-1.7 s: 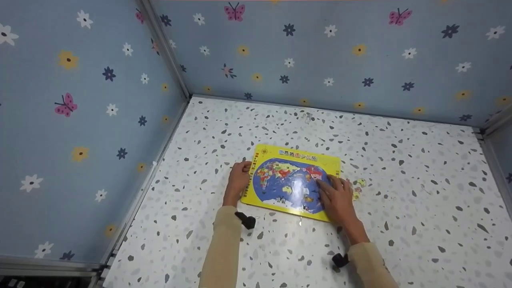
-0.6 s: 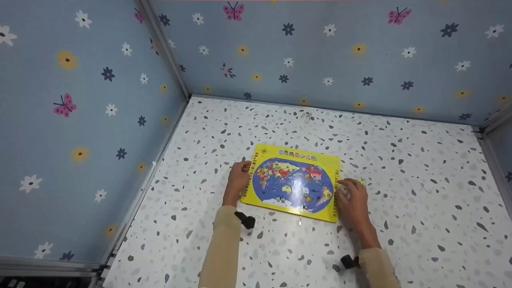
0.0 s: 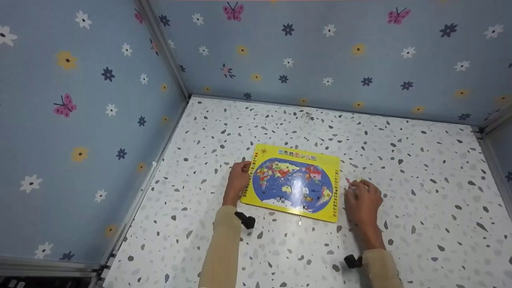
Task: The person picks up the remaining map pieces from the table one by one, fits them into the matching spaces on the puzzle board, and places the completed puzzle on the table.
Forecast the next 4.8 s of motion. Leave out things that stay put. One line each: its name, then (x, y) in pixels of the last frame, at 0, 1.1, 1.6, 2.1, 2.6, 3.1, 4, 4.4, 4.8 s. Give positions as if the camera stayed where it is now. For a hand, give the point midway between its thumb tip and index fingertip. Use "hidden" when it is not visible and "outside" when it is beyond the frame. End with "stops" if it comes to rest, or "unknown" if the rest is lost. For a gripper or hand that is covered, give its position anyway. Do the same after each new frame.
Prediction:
narrow pink map piece: (348, 182) (347, 182) (346, 183) (341, 185) (331, 185) (327, 189) (324, 193) stops
right hand: (343, 182) (345, 179) (343, 181) (340, 181) (327, 181) (326, 184) (325, 189) stops

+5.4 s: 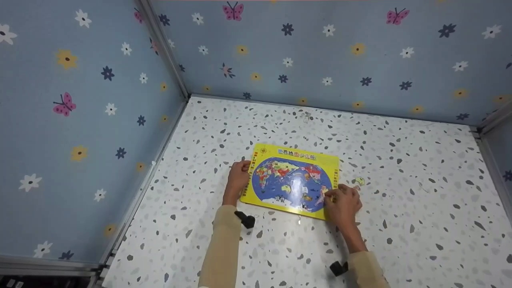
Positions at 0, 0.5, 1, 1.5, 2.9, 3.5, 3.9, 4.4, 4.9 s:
yellow map piece: hidden hidden hidden hidden (355, 194) (354, 193) (354, 194) (352, 195) (343, 193)
right hand: (322, 191) (322, 192) (323, 191) (328, 187) (352, 189) (352, 190) (351, 192) (350, 190) (344, 185)

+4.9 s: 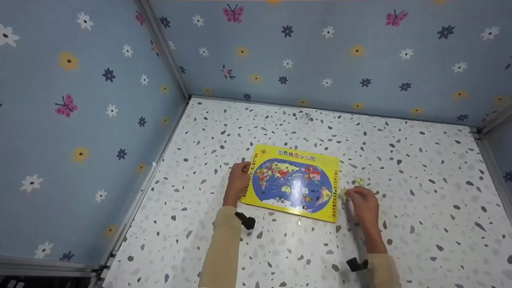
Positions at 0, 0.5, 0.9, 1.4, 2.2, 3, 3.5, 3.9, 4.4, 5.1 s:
yellow map piece: (343, 194) (332, 191) (327, 191) stops
right hand: (344, 186) (332, 185) (327, 183) (329, 186) (329, 190) (327, 191) (326, 192) (325, 192) (325, 192) (339, 189)

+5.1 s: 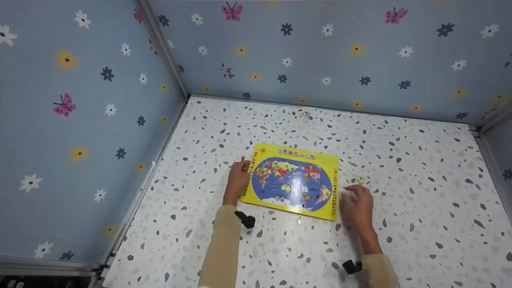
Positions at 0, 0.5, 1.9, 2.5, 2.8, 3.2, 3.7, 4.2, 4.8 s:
small multicolored map piece: hidden (357, 188) (348, 187) (340, 184) (336, 183) (331, 185) (325, 186) stops
right hand: (338, 187) (350, 184) (346, 183) (335, 180) (333, 179) (328, 179) (323, 180) stops

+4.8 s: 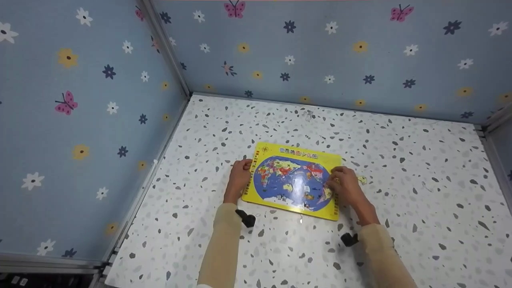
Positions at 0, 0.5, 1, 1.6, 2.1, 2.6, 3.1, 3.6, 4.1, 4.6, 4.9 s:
right hand: (322, 179) (321, 180) (320, 180) (320, 181) (320, 185) (318, 188) (324, 186) (330, 185) (341, 181) (354, 177) (359, 177)

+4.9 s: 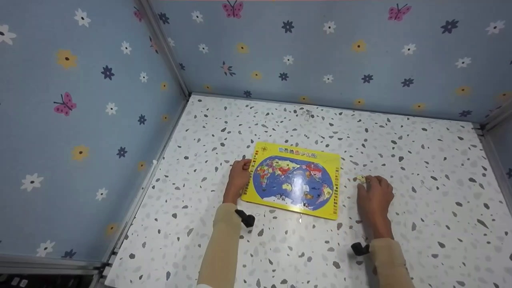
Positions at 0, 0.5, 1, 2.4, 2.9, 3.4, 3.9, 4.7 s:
pale green map piece: (361, 179) (361, 179) (362, 178) (355, 176) (346, 173) (336, 172) (326, 172) (313, 175)
right hand: (358, 176) (358, 174) (358, 176) (354, 171) (344, 168) (331, 169) (321, 169) (308, 173)

